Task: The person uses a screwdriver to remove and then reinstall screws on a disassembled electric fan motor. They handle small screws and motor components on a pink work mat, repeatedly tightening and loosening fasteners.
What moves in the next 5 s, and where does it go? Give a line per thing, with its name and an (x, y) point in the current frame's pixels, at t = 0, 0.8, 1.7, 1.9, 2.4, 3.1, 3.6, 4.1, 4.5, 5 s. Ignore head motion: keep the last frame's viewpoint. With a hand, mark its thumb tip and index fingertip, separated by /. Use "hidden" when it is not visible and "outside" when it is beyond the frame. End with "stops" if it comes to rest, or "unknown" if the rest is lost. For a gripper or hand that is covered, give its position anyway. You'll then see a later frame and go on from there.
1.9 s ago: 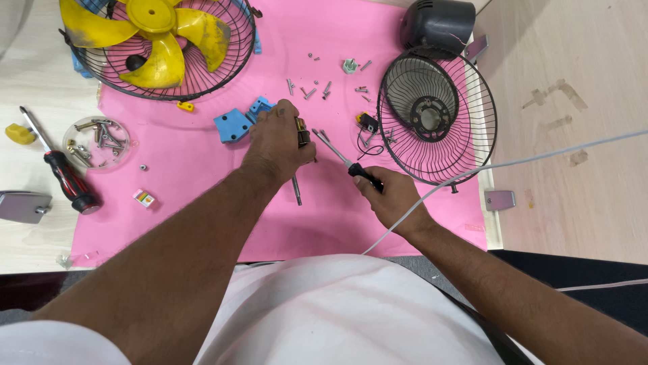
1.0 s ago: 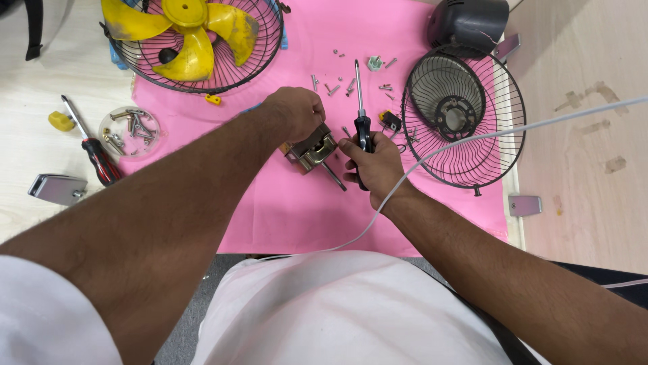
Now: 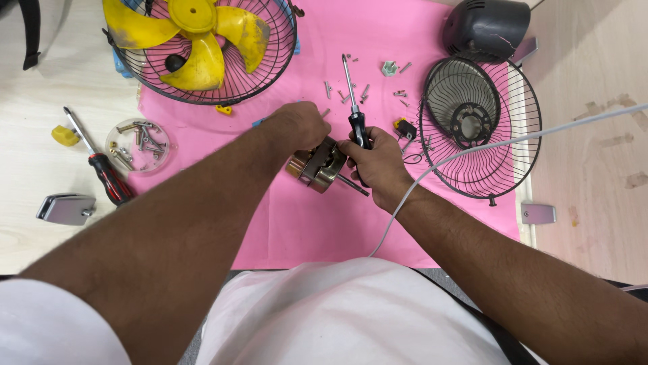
black-handled screwdriver: (356, 119) (356, 117) (368, 119) (379, 124) (382, 130) (382, 130) (372, 117) (362, 117) (349, 113) (349, 112)
long silver screw: (328, 89) (328, 89) (328, 89) hidden hidden hidden (309, 80) (294, 104) (305, 120) (290, 91)
left hand: (325, 128)/(311, 130) (331, 123)/(316, 126) (319, 114)/(311, 115) (334, 114)/(326, 107) (322, 89)/(322, 68) (307, 84)/(314, 70) (313, 82)/(306, 79) (310, 107)/(303, 110) (308, 109)/(298, 116) (308, 96)/(298, 96)
right hand: (340, 145)/(348, 140) (341, 142)/(350, 139) (350, 143)/(359, 140) (360, 146)/(370, 144) (367, 152)/(374, 151) (367, 152)/(374, 150) (352, 142)/(364, 140) (343, 142)/(354, 142) (333, 142)/(345, 137) (332, 143)/(344, 137)

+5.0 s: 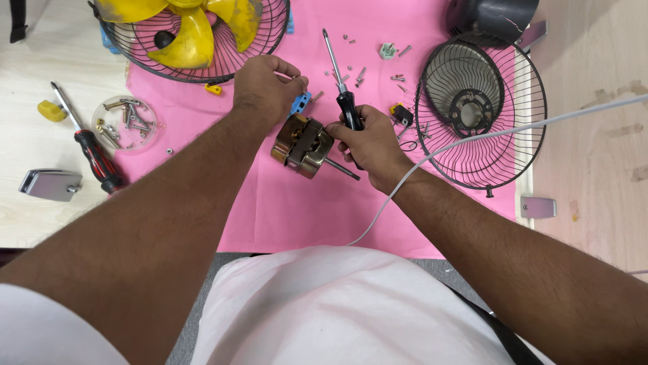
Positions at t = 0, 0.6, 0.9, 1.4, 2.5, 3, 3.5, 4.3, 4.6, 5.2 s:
black-handled screwdriver: (344, 98) (371, 104) (371, 100) (364, 93) (340, 99) (342, 101) (339, 99) (332, 100) (332, 101) (326, 105)
metal fan motor: (303, 145) (287, 144) (287, 144) (287, 144) (300, 149) (299, 149) (300, 150) (302, 156) stops
long silver screw: (286, 76) hidden hidden hidden (320, 74) stops
left hand: (305, 83)/(295, 82) (313, 72)/(313, 53) (328, 69)/(325, 63) (316, 52)/(306, 51) (299, 116)/(285, 116) (298, 117)/(280, 119) (297, 128)/(287, 123) (292, 124)/(289, 116) (290, 127)/(279, 120) (282, 139)/(276, 126)
right hand: (328, 129)/(340, 124) (351, 127)/(361, 126) (350, 123)/(362, 121) (343, 117)/(355, 117) (323, 129)/(334, 124) (328, 131)/(335, 123) (327, 131)/(334, 122) (321, 133)/(327, 124) (322, 134)/(327, 124) (319, 137)/(323, 128)

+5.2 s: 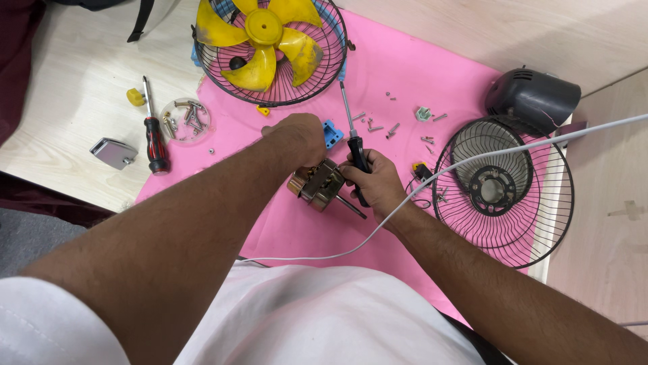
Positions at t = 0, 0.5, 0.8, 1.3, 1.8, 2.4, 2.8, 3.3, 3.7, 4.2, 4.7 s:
left hand: (308, 163)/(307, 151) (318, 157)/(314, 146) (328, 155)/(313, 142) (330, 163)/(318, 160) (329, 163)/(318, 161) (328, 163)/(319, 161) (324, 152)/(304, 150) (327, 160)/(326, 157) (320, 169)/(315, 168) (322, 167)/(318, 166) (326, 164)/(307, 168)

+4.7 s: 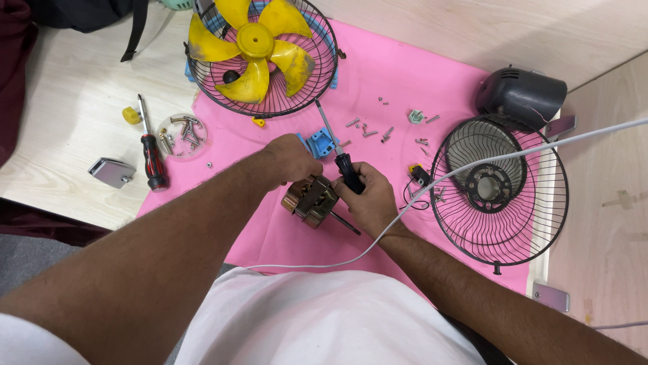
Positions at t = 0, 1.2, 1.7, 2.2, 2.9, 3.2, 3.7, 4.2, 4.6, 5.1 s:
metal fan motor: (310, 200) (311, 199) (311, 199) (313, 200) (310, 197) (310, 191) (310, 194) (312, 181) stops
left hand: (320, 174)/(302, 178) (316, 174)/(304, 173) (316, 170)/(307, 171) (318, 169)/(310, 172) (318, 169)/(307, 172) (317, 165)/(306, 170) (331, 174)/(315, 163) (327, 200)/(310, 154) (325, 201)/(305, 155) (322, 206)/(314, 155)
right hand: (335, 185)/(341, 177) (334, 183)/(342, 176) (334, 184)/(341, 176) (336, 185)/(342, 177) (335, 183)/(341, 174) (333, 180)/(341, 173) (334, 176)/(340, 173) (336, 173)/(338, 173) (337, 171)/(338, 172) (344, 172)/(341, 171)

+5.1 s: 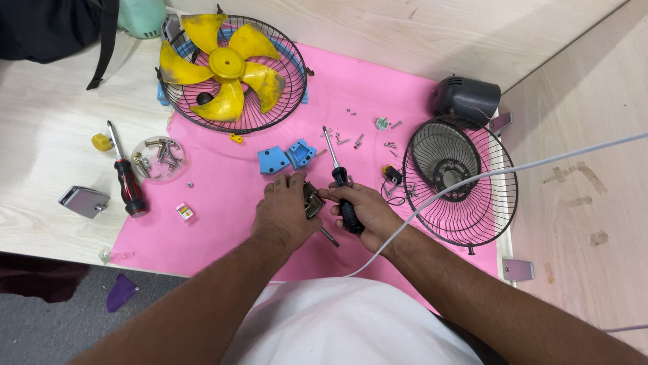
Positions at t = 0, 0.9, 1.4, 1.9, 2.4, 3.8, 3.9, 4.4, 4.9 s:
black-handled screwdriver: (339, 173) (336, 172) (347, 171) (352, 174) (353, 169) (370, 161) (369, 161) (368, 168) (361, 171)
metal fan motor: (304, 203) (304, 202) (312, 203) (315, 204) (314, 201) (306, 169) (306, 166) (305, 166) (302, 169)
left hand: (315, 226)/(300, 178) (322, 215)/(303, 181) (325, 224)/(309, 183) (329, 227)/(313, 189) (332, 223)/(313, 175) (322, 173)/(291, 142) (323, 169)/(294, 137) (319, 168)/(292, 138) (318, 174)/(287, 141)
right hand: (332, 190)/(329, 189) (329, 192)/(328, 192) (341, 192)/(341, 189) (345, 195)/(343, 192) (350, 187)/(344, 187) (374, 183)/(375, 187) (375, 185)/(381, 184) (380, 190)/(383, 175) (378, 198)/(380, 176)

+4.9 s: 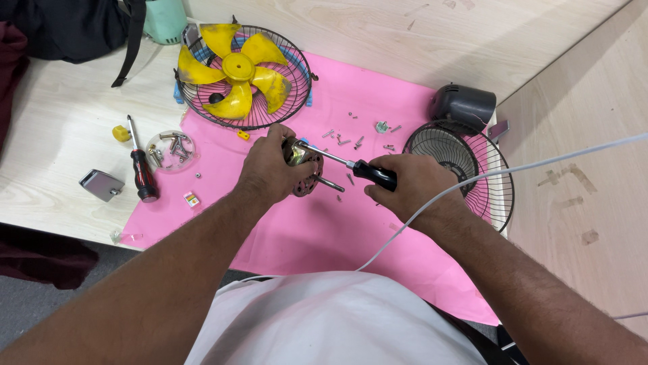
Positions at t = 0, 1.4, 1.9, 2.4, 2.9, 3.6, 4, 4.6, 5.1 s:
black-handled screwdriver: (357, 167) (351, 204) (348, 207) (344, 209) (341, 208) (342, 203) (341, 205) (342, 207) (340, 198)
metal fan motor: (301, 165) (287, 203) (288, 202) (287, 203) (285, 202) (283, 203) (283, 202) (281, 205) (280, 194)
left hand: (316, 171)/(288, 138) (309, 212)/(281, 179) (308, 212)/(278, 184) (305, 212)/(276, 179) (301, 208)/(276, 181) (299, 209)/(273, 183) (298, 209)/(271, 184) (300, 211)/(272, 187) (300, 199)/(273, 172)
right hand: (372, 195)/(376, 174) (365, 226)/(371, 206) (363, 225)/(371, 214) (359, 234)/(369, 211) (357, 231)/(366, 212) (364, 225)/(373, 216) (362, 230)/(370, 216) (368, 229)/(375, 217) (367, 218)/(372, 210)

